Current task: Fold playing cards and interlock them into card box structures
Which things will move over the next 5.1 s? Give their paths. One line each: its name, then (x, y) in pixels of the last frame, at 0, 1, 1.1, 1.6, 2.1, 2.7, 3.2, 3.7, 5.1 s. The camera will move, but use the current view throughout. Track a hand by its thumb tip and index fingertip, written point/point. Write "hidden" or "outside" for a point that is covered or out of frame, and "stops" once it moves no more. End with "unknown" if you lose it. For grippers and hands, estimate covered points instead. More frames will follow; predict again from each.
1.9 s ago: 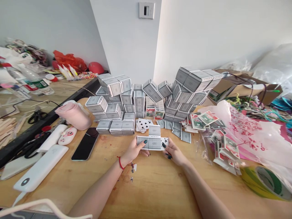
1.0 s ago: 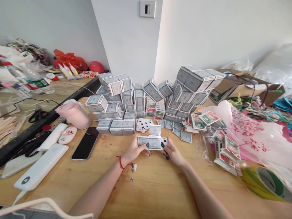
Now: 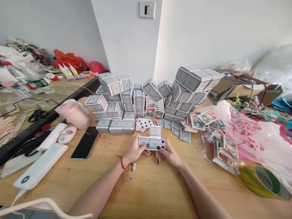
interlocked folded playing card piece: (152, 141) (153, 141) (153, 141) (157, 138) (156, 155) (157, 157) (156, 160) (157, 164) (152, 149)
left hand: (150, 145)/(143, 141) (150, 145)/(144, 142) (150, 145)/(144, 142) (151, 152)/(153, 149) (150, 147)/(152, 143) (149, 148)/(153, 143) (149, 146)/(151, 146) (152, 148)/(154, 152) (146, 143)/(147, 143)
right hand: (159, 148)/(161, 146) (158, 148)/(161, 148) (158, 148)/(161, 148) (166, 138)/(165, 139) (160, 142)/(158, 144) (158, 145)/(157, 144) (157, 147)/(158, 150) (156, 150)/(153, 150) (163, 141)/(162, 147)

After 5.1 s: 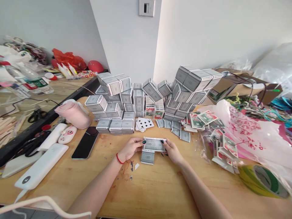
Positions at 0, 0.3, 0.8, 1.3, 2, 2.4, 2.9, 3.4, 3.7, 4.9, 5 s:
interlocked folded playing card piece: (152, 148) (153, 149) (152, 150) (152, 146) (152, 147) (153, 147) (153, 145) (159, 145) (158, 146) (157, 152) (157, 152)
black-suit playing card: (147, 123) (147, 123) (147, 123) (147, 123) (147, 123) (147, 123) (147, 123) (147, 123) (147, 124) (154, 137) (155, 137)
left hand: (146, 143)/(147, 143) (147, 142)/(143, 147) (145, 140)/(142, 149) (144, 139)/(142, 146) (143, 139)/(141, 148) (147, 141)/(141, 150) (147, 142)/(142, 149) (144, 139)/(148, 136) (146, 139)/(148, 132) (148, 143)/(151, 143) (150, 145)/(153, 144)
right hand: (162, 141)/(162, 147) (162, 141)/(162, 146) (161, 141)/(161, 147) (163, 139)/(162, 145) (162, 142)/(161, 145) (164, 140)/(162, 144) (165, 139)/(162, 142) (169, 137)/(167, 141) (169, 137)/(167, 142) (165, 138)/(162, 141) (164, 138)/(162, 141)

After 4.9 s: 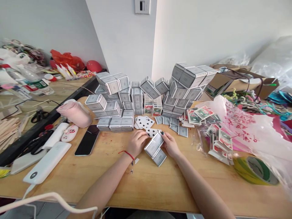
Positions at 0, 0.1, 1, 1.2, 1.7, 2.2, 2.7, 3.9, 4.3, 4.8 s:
interlocked folded playing card piece: (156, 147) (155, 147) (151, 137) (148, 132) (146, 130) (145, 130) (146, 132) (148, 133) stops
black-suit playing card: (152, 133) (153, 133) (163, 131) (164, 131) (168, 132) (164, 136) (165, 137) (162, 139) stops
left hand: (147, 139)/(150, 138) (149, 141)/(152, 140) (147, 136)/(147, 135) (143, 132)/(143, 130) (141, 131)/(140, 129) (141, 131)/(140, 129) (142, 132)/(140, 129) (143, 133)/(142, 132) (144, 133)/(142, 132) (149, 137)/(143, 131)
right hand: (162, 134)/(160, 137) (162, 134)/(160, 137) (167, 132)/(169, 125) (169, 133)/(168, 128) (174, 133)/(172, 129) (168, 135)/(166, 133) (167, 135)/(166, 133) (162, 136)/(162, 138) stops

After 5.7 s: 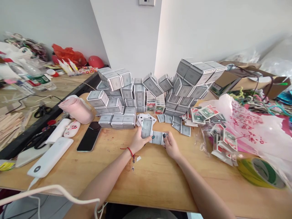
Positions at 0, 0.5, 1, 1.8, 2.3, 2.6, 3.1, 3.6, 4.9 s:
left hand: (152, 136)/(148, 127) (152, 136)/(148, 127) (152, 137)/(148, 126) (152, 135)/(148, 128) (152, 136)/(147, 126) (152, 136)/(148, 127) (152, 135)/(147, 126) (152, 136)/(148, 128) (153, 139)/(154, 134)
right hand: (164, 136)/(163, 137) (161, 138)/(163, 137) (161, 139)/(163, 138) (160, 138)/(163, 137) (160, 139)/(163, 137) (160, 139)/(163, 137) (160, 139)/(162, 137) (160, 138)/(161, 137) (166, 131)/(156, 131)

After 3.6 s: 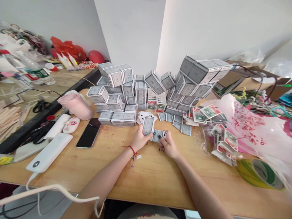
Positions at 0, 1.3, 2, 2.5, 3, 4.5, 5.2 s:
interlocked folded playing card piece: (152, 131) (153, 135) (151, 137) (153, 138) (153, 136) (164, 121) (167, 132)
black-suit playing card: (150, 116) (150, 116) (150, 116) (150, 116) (150, 116) (146, 118) (150, 124)
left hand: (153, 134)/(149, 126) (153, 137)/(155, 132) (155, 139)/(157, 132) (157, 141)/(160, 134) (153, 137)/(156, 135) (148, 132)/(151, 128) (146, 131)/(148, 131)
right hand: (160, 137)/(162, 135) (167, 130)/(157, 129) (165, 132)/(157, 130) (165, 132)/(159, 134) unknown

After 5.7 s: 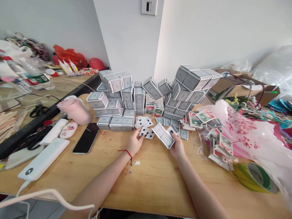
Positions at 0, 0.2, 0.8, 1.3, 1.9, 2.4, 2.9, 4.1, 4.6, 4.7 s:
interlocked folded playing card piece: (165, 135) (162, 134) (165, 130) (165, 131) (165, 131) (163, 132) (162, 134) (155, 137) stops
black-suit playing card: (147, 133) (147, 134) (148, 134) (148, 135) (149, 137) (149, 140) (149, 140) (143, 140) stops
left hand: (145, 136)/(143, 128) (146, 137)/(143, 134) (147, 137)/(145, 133) (149, 138)/(147, 134) (150, 140)/(149, 138) (149, 143)/(148, 142) (148, 143)/(148, 139) (145, 136)/(143, 139) stops
right hand: (171, 134)/(173, 132) (170, 134)/(172, 132) (171, 134)/(175, 132) (171, 134)/(176, 132) (170, 135)/(175, 132) (170, 135)/(173, 131) (168, 135)/(171, 131) (162, 141)/(163, 138) stops

